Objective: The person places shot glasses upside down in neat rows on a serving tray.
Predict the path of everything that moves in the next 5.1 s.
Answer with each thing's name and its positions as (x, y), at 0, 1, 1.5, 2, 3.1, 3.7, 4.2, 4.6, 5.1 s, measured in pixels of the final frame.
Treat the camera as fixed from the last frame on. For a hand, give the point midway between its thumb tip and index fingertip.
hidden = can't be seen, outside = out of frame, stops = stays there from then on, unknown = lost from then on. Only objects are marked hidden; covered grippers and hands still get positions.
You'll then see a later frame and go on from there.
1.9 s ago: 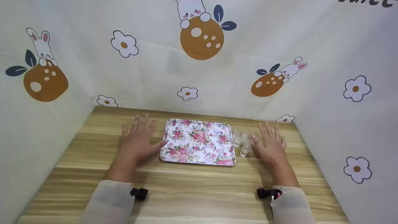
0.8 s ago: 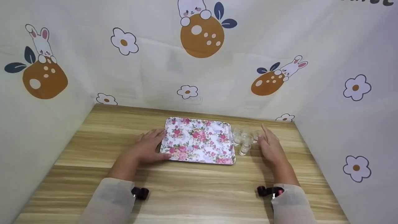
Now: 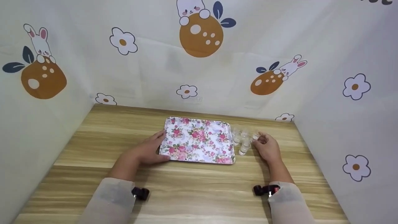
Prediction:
clear shot glass: (256, 136) (260, 131) (239, 123) (203, 122) (180, 144) (178, 147) stops
right hand: (253, 139) (256, 132) (233, 128) (198, 128) (176, 143) (180, 141) (206, 134) (236, 133) (250, 132)

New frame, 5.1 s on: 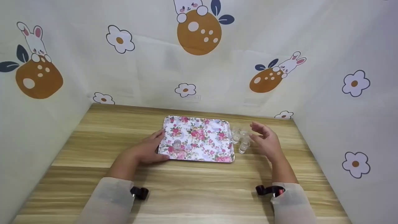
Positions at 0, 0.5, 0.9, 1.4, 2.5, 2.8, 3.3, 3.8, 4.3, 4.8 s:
clear shot glass: (248, 139) (248, 139) (248, 139) (248, 139) (253, 129) (241, 126) (215, 123) (197, 127) (194, 128) (195, 132)
right hand: (249, 130) (248, 140) (244, 143) (243, 143) (247, 132) (236, 129) (210, 128) (193, 131) (191, 131) (188, 134)

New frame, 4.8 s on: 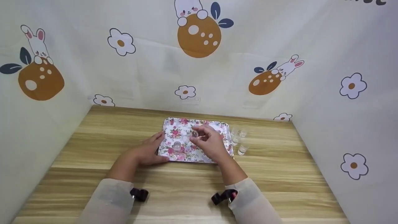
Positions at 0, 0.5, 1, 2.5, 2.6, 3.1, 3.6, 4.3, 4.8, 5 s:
clear shot glass: (195, 134) (189, 142) (186, 147) stops
clear shot glass: (244, 133) (244, 133) (244, 133) (244, 133) (244, 133) (244, 133) (243, 133) (247, 130) (249, 125) (247, 124)
right hand: (188, 135) (184, 143) (183, 148) (244, 122) (246, 123) (244, 131) (241, 135) (242, 132) (244, 129) (241, 127)

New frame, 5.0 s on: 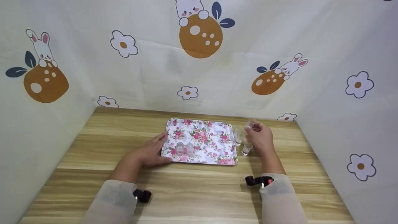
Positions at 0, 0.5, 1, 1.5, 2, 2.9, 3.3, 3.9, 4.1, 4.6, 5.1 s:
clear shot glass: (250, 124) (230, 123) (210, 132) (206, 132) (203, 130) (200, 144) (199, 148) stops
right hand: (245, 128) (225, 127) (204, 137) (200, 137) (201, 133) (195, 145) (195, 148) (215, 139) (225, 137) (244, 136) (244, 143)

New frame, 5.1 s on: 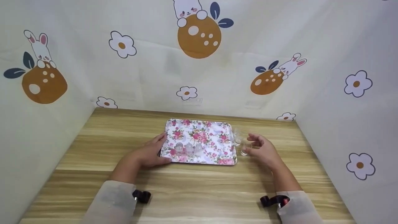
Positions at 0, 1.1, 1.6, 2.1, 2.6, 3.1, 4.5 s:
clear shot glass: (246, 149) (246, 148) (245, 139) (231, 134) (216, 132) (210, 133) (212, 142)
right hand: (244, 143) (241, 153) (239, 143) (225, 141) (209, 139) (208, 138) (206, 144)

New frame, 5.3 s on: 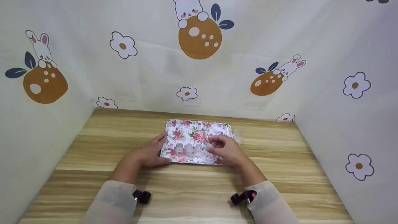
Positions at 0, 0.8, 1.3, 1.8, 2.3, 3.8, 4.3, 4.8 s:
clear shot glass: (238, 137) (238, 137) (238, 137) (238, 139) (238, 138) (227, 137) stops
right hand: (206, 147) (236, 127) (239, 131) (235, 142) (235, 143) (222, 143) (222, 136) (220, 139)

